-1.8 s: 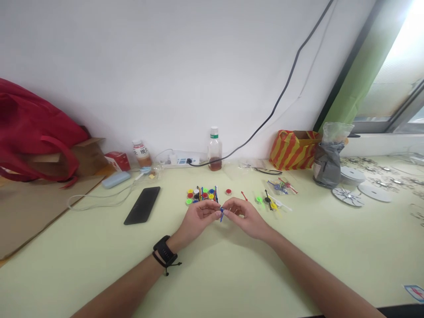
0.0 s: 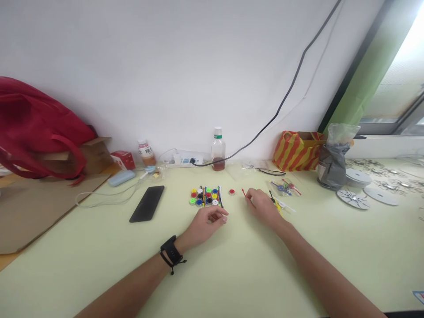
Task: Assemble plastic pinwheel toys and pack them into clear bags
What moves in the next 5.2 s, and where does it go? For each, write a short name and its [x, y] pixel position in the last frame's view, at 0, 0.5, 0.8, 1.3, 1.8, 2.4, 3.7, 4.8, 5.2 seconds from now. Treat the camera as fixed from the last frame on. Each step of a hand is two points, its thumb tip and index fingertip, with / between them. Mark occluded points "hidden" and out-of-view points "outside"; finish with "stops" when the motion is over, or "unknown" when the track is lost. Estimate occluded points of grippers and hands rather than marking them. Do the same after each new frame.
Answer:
red plastic arrow: [246, 195] [248, 192] [242, 193] [241, 193] [237, 215] [237, 203] [228, 210] stops
red round spinner base: [232, 191] [232, 191] [232, 191] [232, 191] [230, 221] [223, 212] stops
left hand: [228, 219]/[229, 217] [228, 219]/[228, 218] [228, 219]/[228, 219] [228, 219]/[228, 221] [230, 223]/[230, 211] [227, 215]/[226, 213] [226, 215]/[228, 212] [225, 211]/[223, 205] [225, 212]/[223, 206]
right hand: [248, 199]/[247, 201] [246, 191]/[248, 192] [244, 197]/[243, 196] [245, 198]/[240, 198] [245, 216]/[247, 219] [238, 207]/[239, 212] [230, 208]/[232, 210] [236, 206]/[232, 193] [230, 211]/[235, 212]

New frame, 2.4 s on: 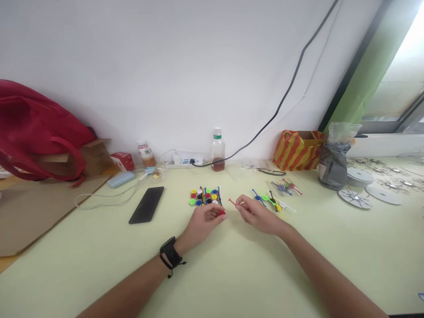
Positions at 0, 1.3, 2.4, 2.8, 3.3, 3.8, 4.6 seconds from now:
red plastic arrow: [235, 204] [227, 212] [226, 211] [227, 211] [226, 211] [226, 210] [238, 203]
red round spinner base: [223, 213] [223, 213] [224, 210] [224, 211] [224, 211] [224, 212] [241, 207]
right hand: [238, 207]/[239, 213] [230, 209]/[231, 211] [236, 207]/[232, 194] [229, 212]/[235, 213] [231, 211]/[229, 195] [226, 214]/[225, 208] [239, 211]/[236, 210]

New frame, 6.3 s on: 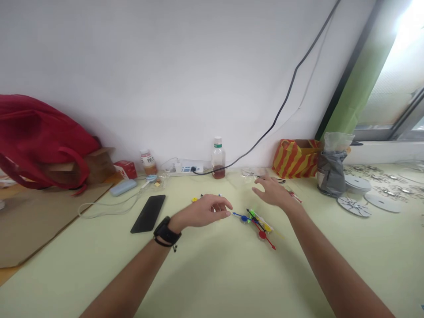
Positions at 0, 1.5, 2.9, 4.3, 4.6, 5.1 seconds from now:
clear plastic bag: [255, 179] [224, 169] [215, 192] [213, 199] [216, 206] [227, 205]
left hand: [232, 215]/[233, 214] [215, 170]/[215, 172] [216, 193]/[220, 188] [220, 186]/[234, 190] [229, 198]/[242, 199] [236, 200]/[250, 199]
right hand: [255, 190]/[256, 184] [233, 173]/[238, 155] [227, 186]/[227, 173] [227, 185]/[221, 185] [235, 212]/[219, 206] [244, 231]/[217, 214]

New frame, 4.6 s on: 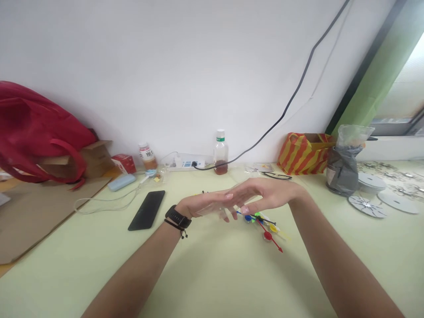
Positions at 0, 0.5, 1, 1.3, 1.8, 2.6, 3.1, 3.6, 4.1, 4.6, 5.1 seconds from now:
green arrow spinner: [257, 215] [257, 215] [257, 215] [257, 215] [257, 215] [256, 196] [249, 166] [231, 174] [221, 193] [210, 203] [208, 200]
white arrow spinner: [265, 216] [265, 216] [265, 216] [265, 216] [265, 216] [265, 216] [265, 216] [265, 216] [265, 216] [264, 211] [256, 181]
clear plastic bag: [219, 207] [232, 206] [233, 177] [230, 182] [222, 181] [222, 180] [225, 185] [223, 187] [220, 190] [217, 196] [216, 194]
left hand: [234, 198]/[249, 199] [242, 201]/[257, 199] [231, 185]/[224, 157] [234, 200]/[239, 169] [221, 193]/[216, 171] [215, 195]/[220, 180] [220, 197]/[226, 186] [224, 201]/[228, 184] [220, 196]/[230, 187] [218, 192]/[228, 195] [215, 179]/[229, 192]
right hand: [243, 216]/[223, 207] [252, 238]/[220, 216] [246, 157]/[227, 173] [235, 162]/[223, 182] [258, 193]/[253, 191] [263, 194]/[261, 194] [256, 158]/[256, 157] [238, 165]/[239, 166] [240, 168]/[240, 172] [272, 209]/[264, 207] [267, 180]/[264, 179]

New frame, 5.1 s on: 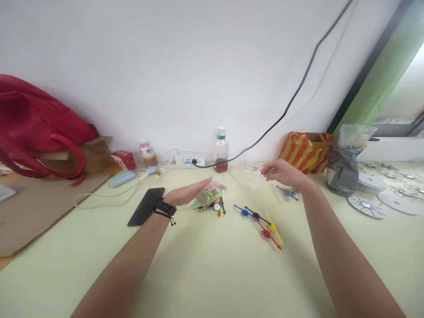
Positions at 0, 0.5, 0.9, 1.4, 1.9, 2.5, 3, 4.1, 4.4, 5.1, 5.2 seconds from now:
blue arrow spinner: [245, 213] [245, 213] [245, 213] [245, 213] [245, 213] [251, 203] [273, 146] [244, 182] [245, 185] stops
green arrow spinner: [206, 198] [208, 199] [215, 198] [214, 197] [215, 191] [216, 188] [219, 187] [223, 185] [224, 187] [239, 198] [234, 194]
white arrow spinner: [255, 179] [239, 171] [225, 181] [222, 188] [220, 184] [218, 182] [221, 184] [227, 181] [227, 182] hidden hidden
black arrow spinner: [256, 216] [256, 216] [256, 216] [256, 216] [256, 216] [259, 210] [264, 150] [241, 190] [243, 191] [250, 196] [246, 194]
clear plastic bag: [215, 192] [217, 190] [216, 192] [218, 191] [224, 181] [229, 180] [230, 183] [234, 182] [235, 182] [241, 191] [239, 188]
left hand: [214, 177]/[228, 190] [215, 174]/[231, 191] [218, 173]/[235, 192] [218, 172]/[234, 188] [222, 177]/[226, 186] [227, 191]/[225, 186] [228, 195]/[227, 187] [232, 193]/[231, 184] [232, 197]/[232, 185] [235, 204]/[238, 177] [236, 204]/[240, 178]
right hand: [266, 179]/[263, 178] [248, 163]/[246, 163] [237, 178]/[231, 179] [236, 167]/[231, 175] [251, 168]/[245, 166] [254, 206]/[251, 203] [275, 144]/[277, 144] [248, 168]/[248, 171] [244, 169]/[241, 170] [242, 171]/[242, 177] [240, 173]/[241, 179]

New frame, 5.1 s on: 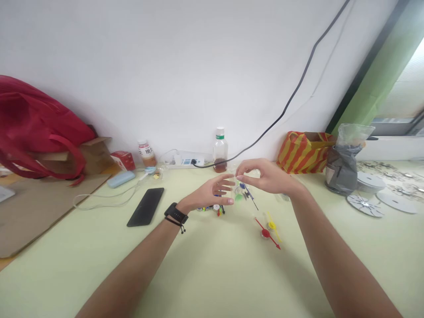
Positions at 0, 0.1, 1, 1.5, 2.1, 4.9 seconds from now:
blue arrow spinner: [243, 186] [242, 185] [236, 205] [238, 221] [237, 219] [233, 223]
red plastic arrow: [266, 233] [266, 233] [266, 233] [270, 232] [264, 162] [241, 229]
red round spinner base: [265, 234] [265, 234] [265, 234] [269, 232] [263, 162] [240, 229]
green arrow spinner: [238, 197] [232, 193] [223, 208] [227, 221] [228, 219] hidden
white arrow spinner: hidden hidden [222, 206] [228, 219] [229, 217] hidden
black arrow spinner: [246, 194] [242, 193] [237, 210] [238, 226] [237, 224] hidden
yellow arrow spinner: [272, 226] [272, 226] [272, 226] [273, 240] [255, 171] [238, 226]
clear plastic bag: [240, 190] [238, 187] [232, 201] [236, 214] [236, 209] [238, 224]
left hand: [234, 204]/[237, 176] [235, 204]/[239, 178] [242, 215]/[239, 202] [245, 232]/[243, 221] [242, 226]/[241, 213] [244, 235]/[242, 217]
right hand: [240, 170]/[241, 176] [239, 172]/[240, 178] [263, 189]/[265, 191] [261, 228]/[264, 227] [260, 151]/[268, 154] unknown

